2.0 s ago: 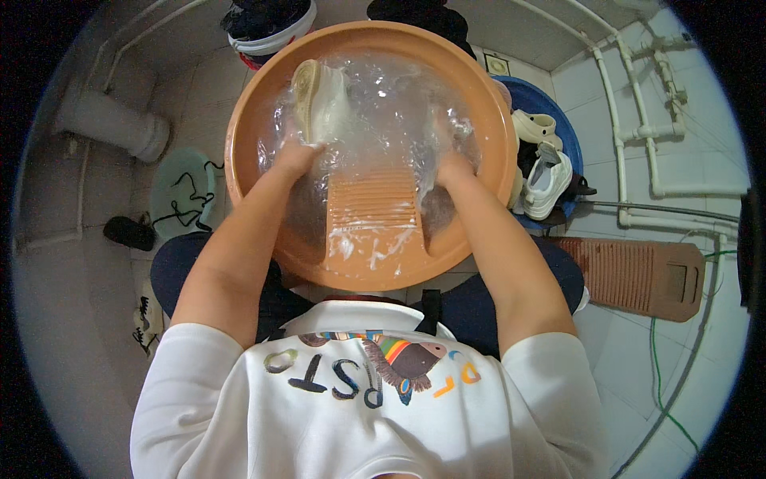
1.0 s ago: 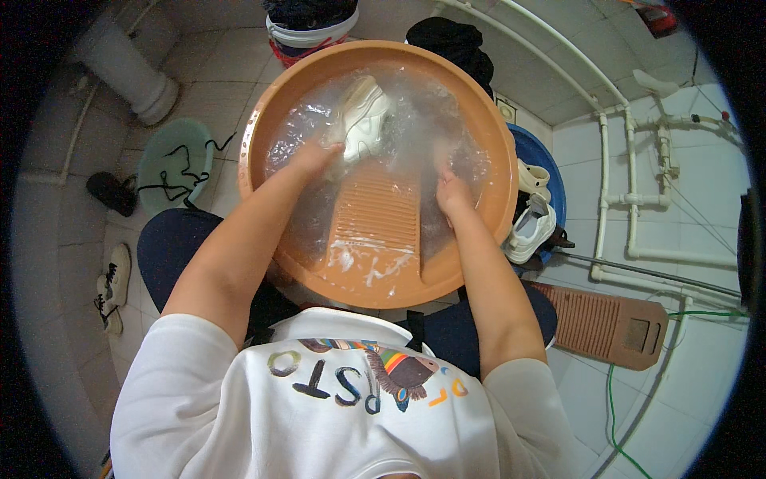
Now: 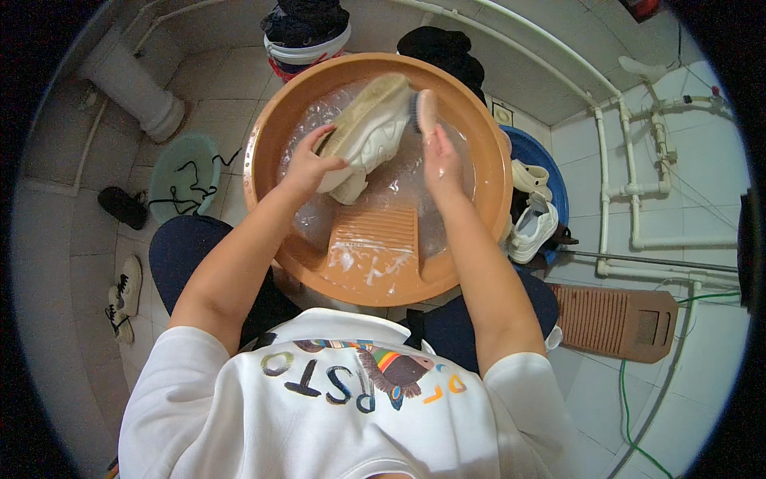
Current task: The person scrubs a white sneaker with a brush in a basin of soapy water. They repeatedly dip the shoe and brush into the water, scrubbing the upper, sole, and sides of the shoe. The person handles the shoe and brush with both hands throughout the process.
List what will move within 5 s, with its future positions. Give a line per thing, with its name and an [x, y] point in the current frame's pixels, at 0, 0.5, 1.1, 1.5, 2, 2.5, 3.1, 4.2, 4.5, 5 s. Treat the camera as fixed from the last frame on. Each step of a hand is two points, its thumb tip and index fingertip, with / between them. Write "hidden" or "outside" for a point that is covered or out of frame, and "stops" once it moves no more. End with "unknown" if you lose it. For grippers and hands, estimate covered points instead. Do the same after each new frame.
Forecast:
white sneaker: [365, 134] [409, 129] [384, 136] [395, 160] [351, 201] [352, 204] [360, 193] [362, 195] [370, 193] [359, 177]
pink scrub brush: [427, 126] [450, 183] [423, 124] [409, 133] [447, 162] [352, 176] [450, 163] [416, 145] [423, 148] [404, 146]
left hand: [346, 162]/[339, 128] [356, 168]/[367, 134] [386, 179]/[346, 102] [348, 150]/[354, 136] [351, 195]/[358, 172] [358, 199]/[360, 175] [358, 197]/[357, 185] [349, 200]/[344, 172] [362, 209]/[345, 160] [359, 209]/[332, 145]
right hand: [429, 141]/[434, 129] [439, 145]/[430, 146] [417, 148]/[422, 123] [410, 168]/[413, 150] [444, 172]/[448, 156] [376, 182]/[379, 170] [444, 171]/[448, 164] [421, 158]/[422, 149] [426, 161]/[426, 158] [409, 167]/[409, 156]

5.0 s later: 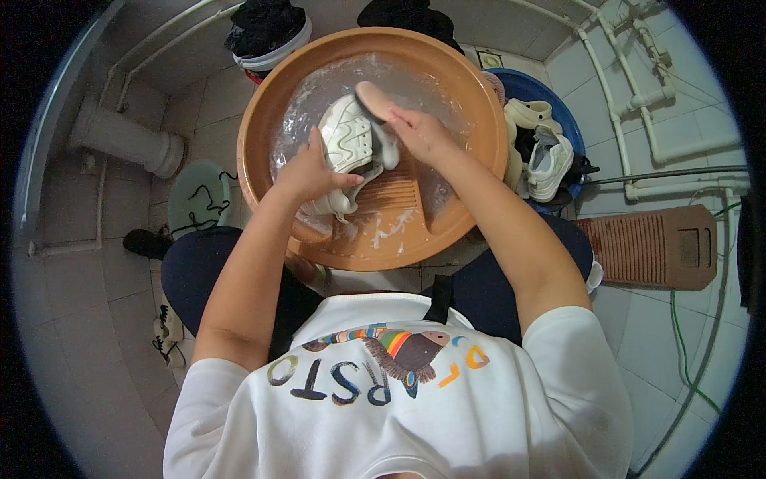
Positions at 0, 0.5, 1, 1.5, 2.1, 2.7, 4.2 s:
white sneaker: [346, 150] [338, 132] [358, 103] [339, 114] [326, 116] [336, 133] [348, 145]
pink scrub brush: [383, 109] [399, 117] [412, 140] [385, 96] [434, 130] [400, 110] [430, 124]
left hand: [353, 179]/[313, 128] [329, 135]/[321, 117] [352, 166]/[313, 105] [343, 123]/[297, 91] [319, 126]/[291, 93] [317, 149]/[295, 121] [306, 182]/[286, 152]
right hand: [393, 127]/[392, 118] [392, 106]/[394, 112] [389, 122]/[386, 117] [384, 129]/[384, 90] [432, 134]/[437, 127] [405, 124]/[408, 109] [422, 128]/[426, 120]

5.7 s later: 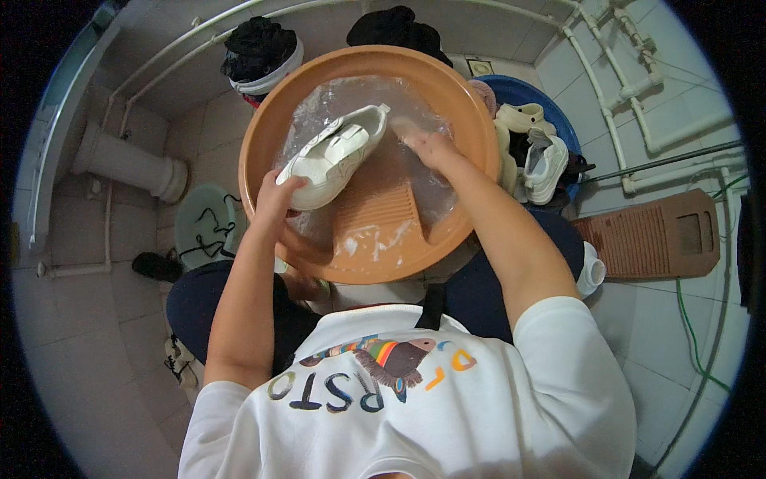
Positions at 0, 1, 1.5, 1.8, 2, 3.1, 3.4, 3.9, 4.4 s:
white sneaker: [333, 156] [326, 131] [303, 124] [326, 121] [337, 128] [389, 109] [464, 42] [553, 127] [524, 130]
pink scrub brush: [410, 133] [395, 120] [400, 130] [410, 122] [411, 115] [436, 150] [484, 129] [529, 146] [397, 113]
left hand: [302, 179]/[291, 172] [312, 178]/[295, 170] [325, 167]/[316, 167] [326, 151]/[326, 161] [321, 152]/[308, 155] [275, 119]/[278, 87] [337, 111]/[334, 60] [351, 171]/[356, 143] [285, 158]/[273, 128]
right hand: [415, 142]/[419, 137] [405, 131]/[402, 112] [401, 135]/[398, 123] [402, 121]/[402, 123] [405, 114]/[405, 120] [418, 93]/[394, 103] [506, 76]/[471, 77] [528, 131]/[528, 136] [411, 140]/[409, 115]

